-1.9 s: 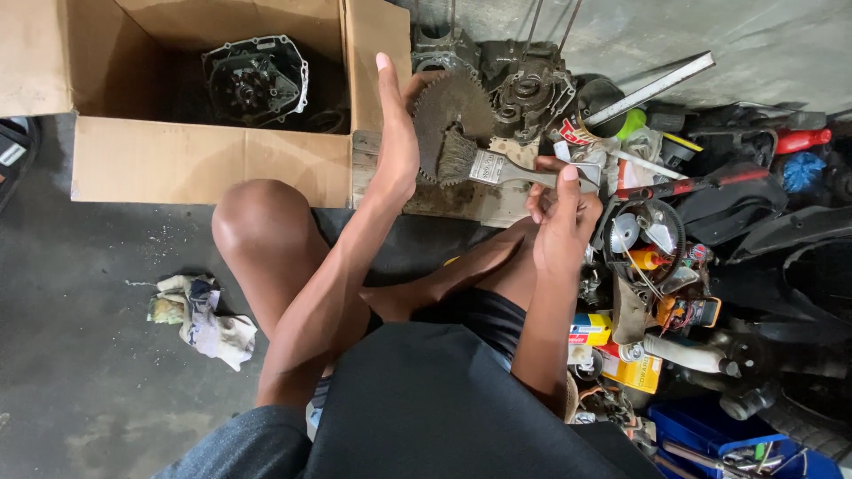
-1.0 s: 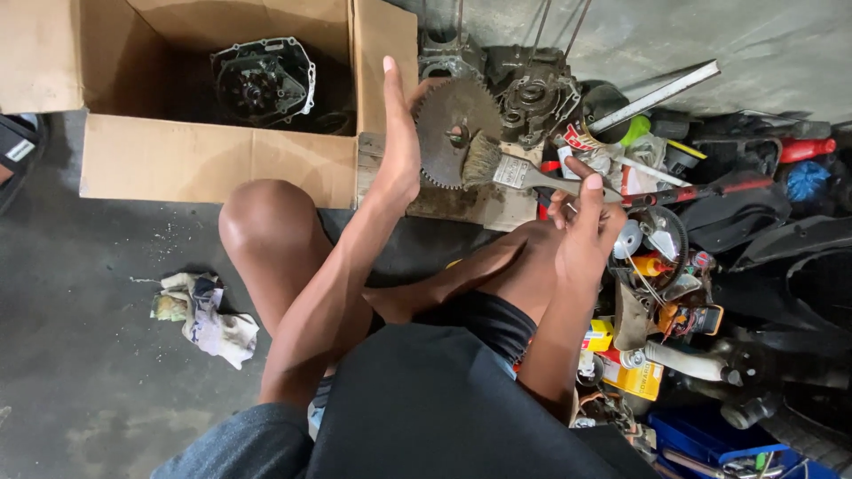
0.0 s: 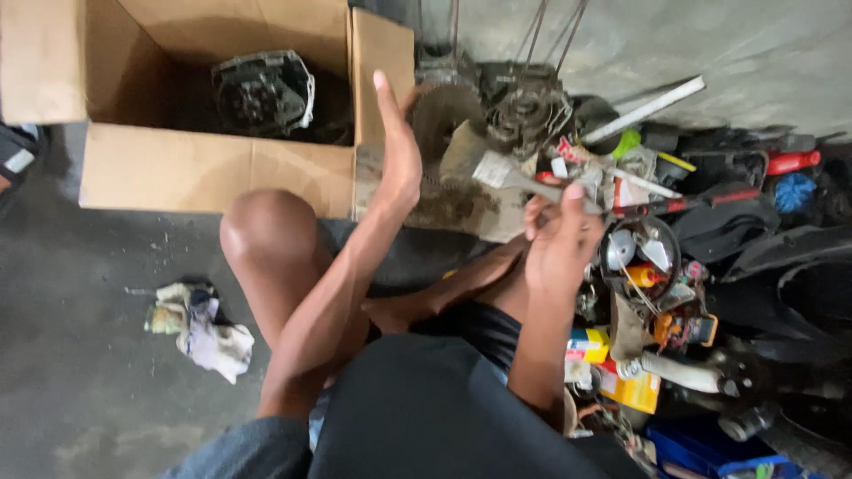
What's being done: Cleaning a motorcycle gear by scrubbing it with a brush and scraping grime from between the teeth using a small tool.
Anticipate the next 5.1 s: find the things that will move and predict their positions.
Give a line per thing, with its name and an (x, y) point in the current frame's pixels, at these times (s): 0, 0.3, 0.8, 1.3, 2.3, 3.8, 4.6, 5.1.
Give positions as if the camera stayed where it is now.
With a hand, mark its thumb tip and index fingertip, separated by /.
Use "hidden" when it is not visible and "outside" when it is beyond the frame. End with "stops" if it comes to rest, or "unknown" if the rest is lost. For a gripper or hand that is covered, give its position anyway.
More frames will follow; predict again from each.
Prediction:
round toothed metal gear: (446, 136) (436, 129) (428, 120) (421, 113) (428, 127) (467, 164) (466, 168) (470, 188)
flat paintbrush with grimy handle: (510, 177) (503, 180) (548, 173) (501, 173) (521, 169) (547, 173) (574, 119) (533, 145)
left hand: (376, 89)/(444, 89) (354, 67)/(377, 76) (341, 65)/(382, 73) (334, 74)/(408, 65) (348, 78)/(399, 80) (423, 71)/(454, 102) (419, 85)/(433, 104) (433, 100)/(502, 144)
right hand: (573, 190)/(549, 184) (567, 185)/(539, 190) (614, 187)/(584, 179) (561, 183)/(536, 175) (581, 181)/(559, 188) (612, 183)/(579, 178) (643, 89)/(614, 103) (587, 102)/(569, 111)

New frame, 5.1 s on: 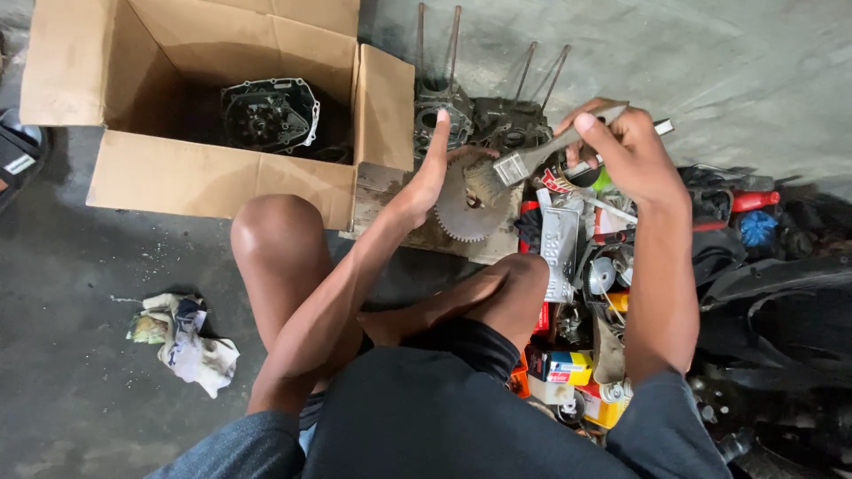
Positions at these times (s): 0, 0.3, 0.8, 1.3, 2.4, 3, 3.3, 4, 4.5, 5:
round toothed metal gear: (471, 197) (472, 189) (471, 188) (456, 157) (441, 145) (445, 142) (447, 142) (443, 140) (446, 149) (436, 138)
flat paintbrush with grimy handle: (530, 160) (564, 109) (535, 132) (535, 113) (478, 122) (481, 147) (452, 166) (442, 171) (493, 174) (458, 210)
left hand: (441, 115)/(501, 159) (433, 118)/(488, 151) (439, 106)/(454, 120) (399, 98)/(405, 109) (371, 90)/(442, 124) (378, 90)/(449, 107) (378, 94)/(447, 115) (375, 92)/(449, 111) (386, 77)/(418, 89) (373, 67)/(417, 79)
right hand: (579, 122)/(562, 131) (604, 88)/(593, 96) (589, 85)/(569, 104) (546, 98)/(542, 110) (482, 156)/(482, 130) (489, 189)/(494, 162) (455, 203)/(461, 178) (451, 214)/(454, 180) (510, 219)/(505, 194) (475, 240)/(464, 213)

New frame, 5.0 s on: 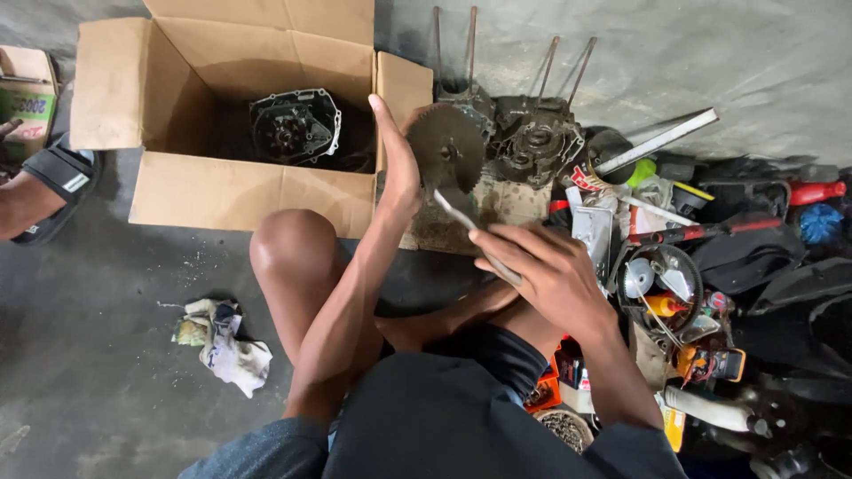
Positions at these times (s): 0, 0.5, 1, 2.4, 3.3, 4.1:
round toothed metal gear: (446, 152) (459, 162) (451, 151) (457, 171) (466, 184) (472, 192)
flat paintbrush with grimy handle: (466, 224) (479, 185) (528, 219) (527, 189) (574, 175) (574, 179)
left hand: (378, 88)/(426, 94) (403, 97)/(438, 102) (380, 108)/(418, 99) (402, 113)/(465, 126) (421, 100)/(462, 128) (437, 115)/(473, 141)
right hand: (485, 254)/(472, 227) (498, 221)/(485, 199) (551, 258)/(547, 227) (592, 182)/(563, 181) (628, 185)/(603, 179) (620, 181)/(597, 180)

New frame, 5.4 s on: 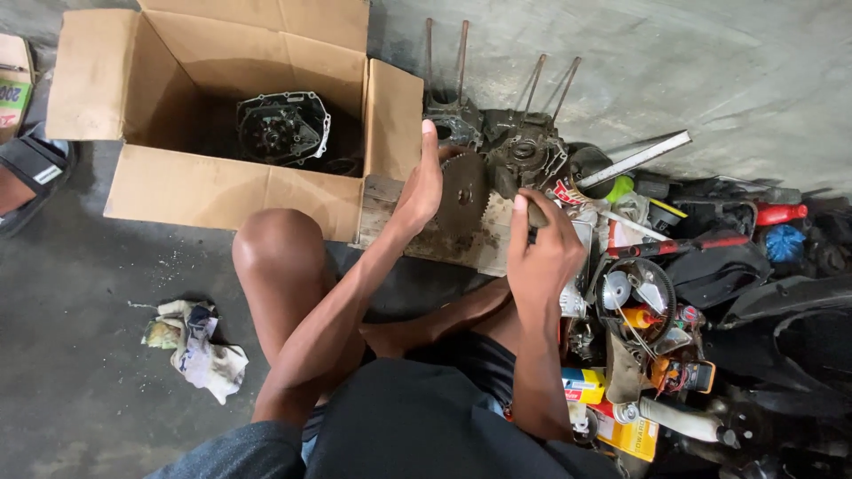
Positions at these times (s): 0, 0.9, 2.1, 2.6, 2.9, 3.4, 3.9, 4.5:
round toothed metal gear: (462, 194) (462, 193) (450, 182) (447, 186) (446, 183) (447, 180) (447, 180) (453, 190)
flat paintbrush with grimy handle: (520, 200) (505, 195) (453, 225) (469, 264) (525, 251) (483, 213) (524, 216) (512, 213)
left hand: (430, 117)/(462, 144) (429, 120)/(461, 145) (403, 113)/(441, 134) (412, 110)/(446, 134) (396, 101)/(431, 122) (400, 113)/(433, 133) (394, 123)/(417, 122) (413, 127)/(419, 118)
right hand: (522, 198)/(524, 192) (507, 191)/(506, 186) (462, 258)/(455, 236) (485, 292)/(474, 272) (541, 271)/(530, 251) (544, 210)/(518, 212) (584, 213)/(558, 218) (569, 205)/(545, 208)

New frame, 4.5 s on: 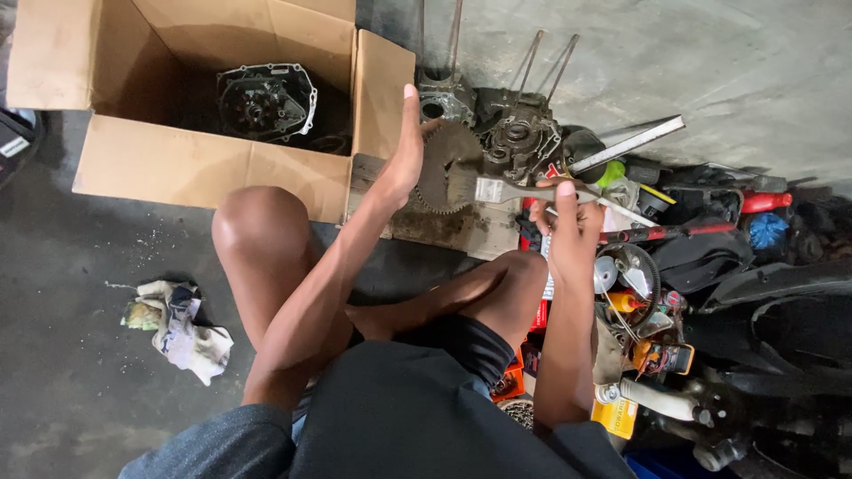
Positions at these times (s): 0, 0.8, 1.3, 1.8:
flat paintbrush with grimy handle: (507, 192) (539, 161) (510, 154) (529, 156)
left hand: (408, 97)/(413, 90) (419, 98)/(430, 101) (419, 100)/(448, 110) (426, 99)/(461, 123)
right hand: (565, 184)/(540, 187) (594, 165)/(573, 162) (574, 150)/(544, 151) (598, 160)/(568, 157)

